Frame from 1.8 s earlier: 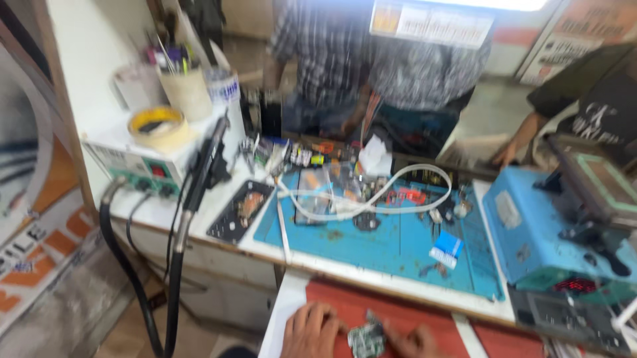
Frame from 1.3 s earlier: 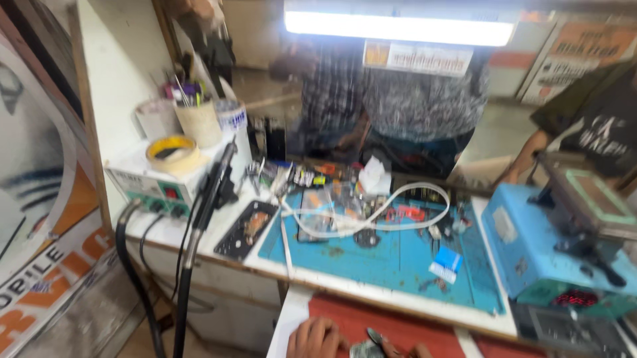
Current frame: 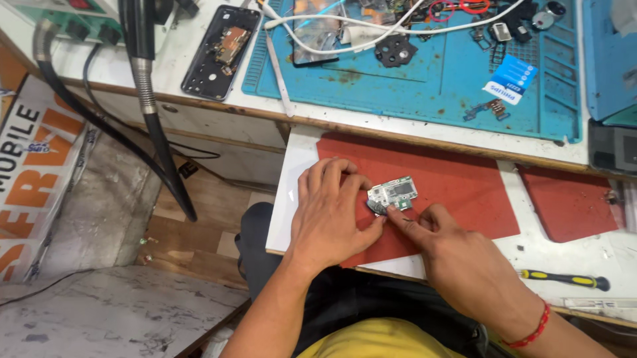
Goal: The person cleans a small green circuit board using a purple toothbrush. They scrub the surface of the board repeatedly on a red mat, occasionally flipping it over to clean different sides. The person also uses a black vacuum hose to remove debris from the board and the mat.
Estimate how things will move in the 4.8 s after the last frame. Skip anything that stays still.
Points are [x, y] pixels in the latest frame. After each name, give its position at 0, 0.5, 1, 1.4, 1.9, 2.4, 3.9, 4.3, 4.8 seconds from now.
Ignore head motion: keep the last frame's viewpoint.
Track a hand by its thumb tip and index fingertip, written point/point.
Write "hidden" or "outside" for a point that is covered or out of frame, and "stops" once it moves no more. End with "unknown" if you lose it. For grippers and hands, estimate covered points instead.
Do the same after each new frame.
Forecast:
purple toothbrush: [381, 208] [387, 200] [394, 187] [384, 203] [385, 211] [388, 214] [400, 199] [393, 199] [408, 193]
small green circuit board: [392, 196] [390, 203] stops
left hand: [379, 223]/[363, 187] [380, 229]/[359, 195] [380, 226]/[361, 192] [378, 228]/[359, 200] [380, 227]/[362, 196] [378, 228]/[360, 195] [379, 231]/[361, 202] stops
right hand: [438, 245]/[398, 198] [437, 230]/[402, 193] [436, 229]/[405, 193] [435, 242]/[401, 200] [439, 247]/[405, 205] [432, 254]/[398, 208] [442, 238]/[415, 203] [440, 233]/[411, 197] [450, 239]/[421, 202]

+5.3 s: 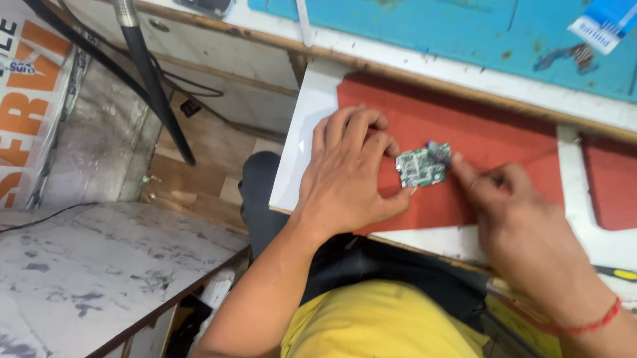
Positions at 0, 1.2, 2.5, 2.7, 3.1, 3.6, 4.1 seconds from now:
purple toothbrush: [439, 153] [425, 150] [441, 141] [439, 142] [412, 168] [424, 152] [424, 150]
left hand: [407, 189]/[390, 153] [407, 190]/[391, 140] [407, 191]/[390, 155] [407, 190]/[388, 157] [406, 190]/[389, 153] [407, 194]/[383, 161] [407, 194]/[385, 159]
right hand: [489, 214]/[454, 165] [469, 205]/[438, 158] [479, 208]/[446, 156] [475, 199]/[444, 151] [470, 209]/[436, 161] [475, 198]/[444, 153] [467, 204]/[437, 161]

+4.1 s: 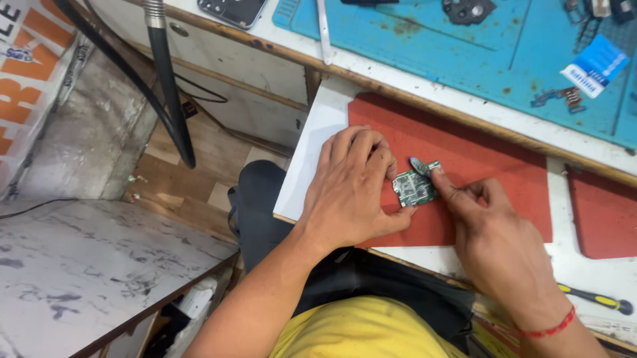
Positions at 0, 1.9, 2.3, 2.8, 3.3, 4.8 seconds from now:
purple toothbrush: [422, 169] hidden [465, 159] [439, 162] [438, 166] [423, 194]
small green circuit board: [417, 185] [443, 192] [430, 186] [420, 184] [419, 183] [426, 182]
left hand: [405, 209]/[387, 174] [433, 214]/[415, 173] [422, 212]/[404, 170] [406, 208]/[389, 170] stops

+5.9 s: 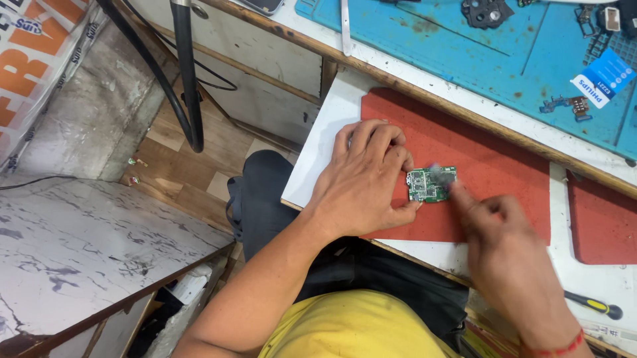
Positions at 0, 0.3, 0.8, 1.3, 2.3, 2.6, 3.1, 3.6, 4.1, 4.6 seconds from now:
purple toothbrush: [442, 176] [446, 170] [450, 171] [448, 170] [440, 166] [438, 178] [428, 175] [443, 162] [445, 170] [448, 163]
left hand: [413, 205]/[404, 163] [413, 206]/[405, 165] [413, 204]/[400, 166] [413, 208]/[401, 169] [421, 204]/[405, 150] [415, 207]/[405, 165] [414, 204]/[399, 167] stops
right hand: [472, 232]/[449, 188] [472, 228]/[453, 185] [469, 232]/[457, 187] [471, 231]/[452, 177] [466, 224]/[447, 178] [469, 226]/[453, 180] [468, 225]/[446, 177] [471, 227]/[457, 178] [474, 229]/[452, 175] [484, 224]/[457, 171]

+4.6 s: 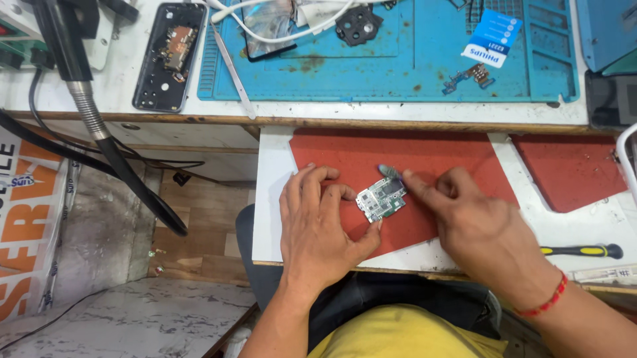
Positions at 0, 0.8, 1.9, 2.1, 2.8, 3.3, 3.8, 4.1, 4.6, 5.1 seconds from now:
purple toothbrush: [392, 174] [390, 177] [375, 202] [388, 198] [385, 177] [391, 172] [387, 188] [397, 199] [378, 202] [378, 198]
right hand: [445, 220]/[403, 179] [437, 222]/[400, 178] [432, 240]/[391, 193] [436, 233]/[401, 187] [432, 224]/[402, 187] [432, 216]/[403, 178] [445, 225]/[403, 181] [451, 233]/[415, 195] [431, 225]/[394, 187] [436, 230]/[393, 191]

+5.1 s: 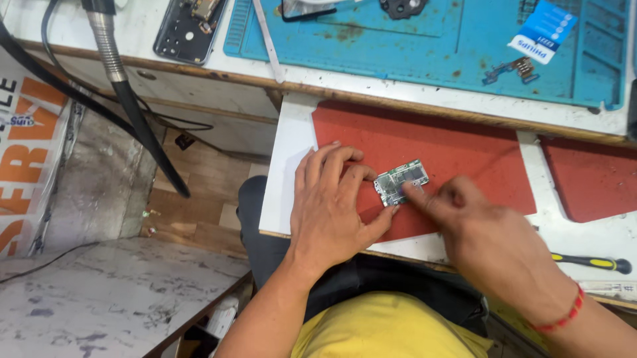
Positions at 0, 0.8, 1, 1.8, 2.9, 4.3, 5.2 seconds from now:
purple toothbrush: [395, 186] [409, 167] [388, 184] [419, 167] [397, 209] [381, 201] [354, 189]
small green circuit board: [401, 183] [399, 187] [400, 184] [400, 186] [410, 172] [401, 171] [398, 171]
left hand: [389, 211]/[369, 180] [387, 214]/[368, 178] [387, 210]/[366, 174] [391, 210]/[372, 174] [391, 196]/[404, 202] [371, 241]/[378, 204] [353, 217]/[348, 209]
right hand: [450, 225]/[412, 181] [452, 225]/[417, 175] [439, 227]/[401, 181] [455, 223]/[432, 175] [401, 226]/[415, 201] [419, 193]/[415, 145] [413, 190]/[407, 154]

